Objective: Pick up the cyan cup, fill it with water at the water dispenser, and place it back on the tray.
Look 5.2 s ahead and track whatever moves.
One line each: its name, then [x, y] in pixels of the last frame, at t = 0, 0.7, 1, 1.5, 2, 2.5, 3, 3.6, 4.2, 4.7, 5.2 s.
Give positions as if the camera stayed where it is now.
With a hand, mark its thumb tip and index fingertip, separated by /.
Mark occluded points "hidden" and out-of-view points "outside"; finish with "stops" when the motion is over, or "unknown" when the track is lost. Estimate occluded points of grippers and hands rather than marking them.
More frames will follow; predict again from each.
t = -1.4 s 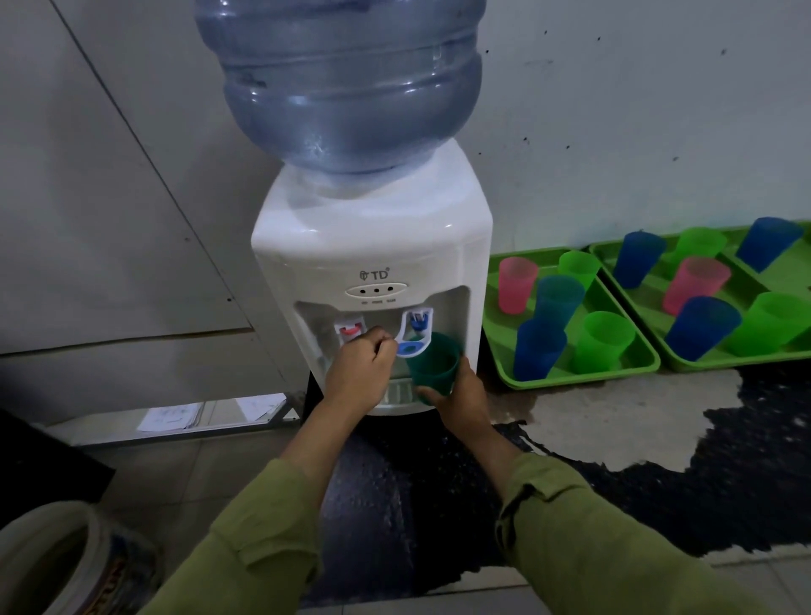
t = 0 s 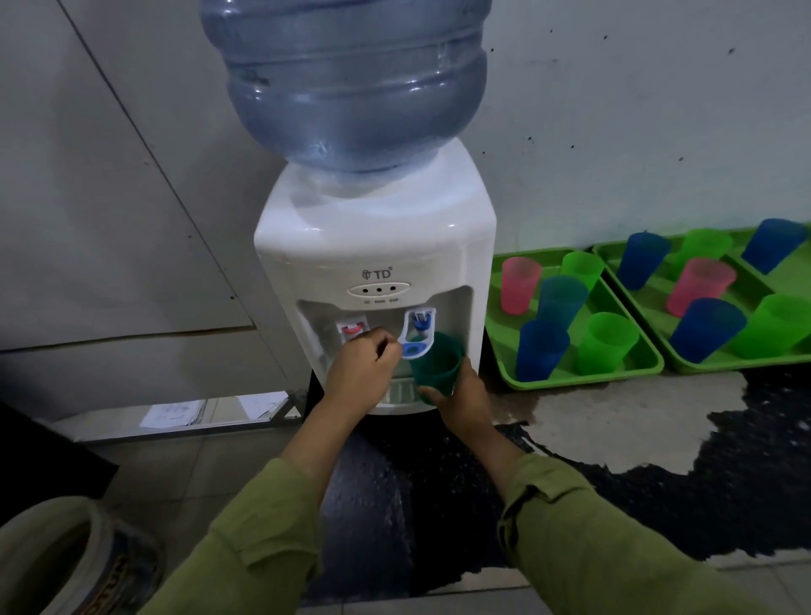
cyan plastic cup: [437, 364] [438, 364] [441, 368] [442, 369] [445, 377] [487, 394] [660, 384] [746, 255] outside outside outside
left hand: [391, 343]/[394, 362] [395, 347]/[399, 359] [408, 355]/[403, 370] [413, 346]/[409, 356] [408, 363]/[404, 365] [473, 405]/[447, 377] [689, 401]/[641, 344] [776, 243]/[711, 231] outside outside outside
right hand: [419, 388]/[447, 357] [419, 387]/[448, 356] [419, 387]/[447, 356] [420, 390]/[447, 363] [429, 401]/[456, 371] [477, 427]/[491, 382] [638, 414]/[640, 359] [779, 277]/[778, 253] outside outside outside

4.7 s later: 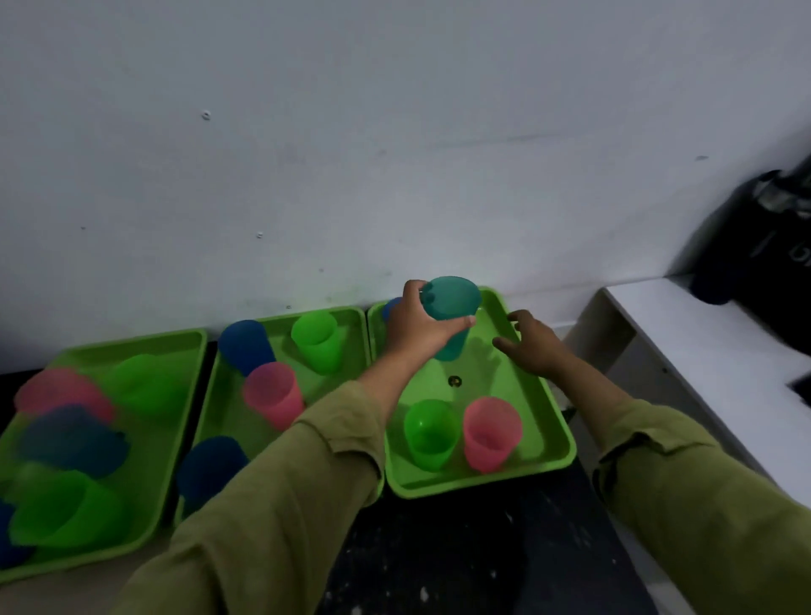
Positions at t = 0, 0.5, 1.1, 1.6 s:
cyan plastic cup: [450, 313] [477, 317] [477, 314] [473, 320]
left hand: [475, 317]/[432, 288] [495, 327]/[457, 299] [495, 326]/[456, 299] [454, 316]/[421, 290]
right hand: [493, 341]/[511, 319] [508, 351]/[515, 331] [507, 352]/[514, 333] [488, 340]/[502, 311]

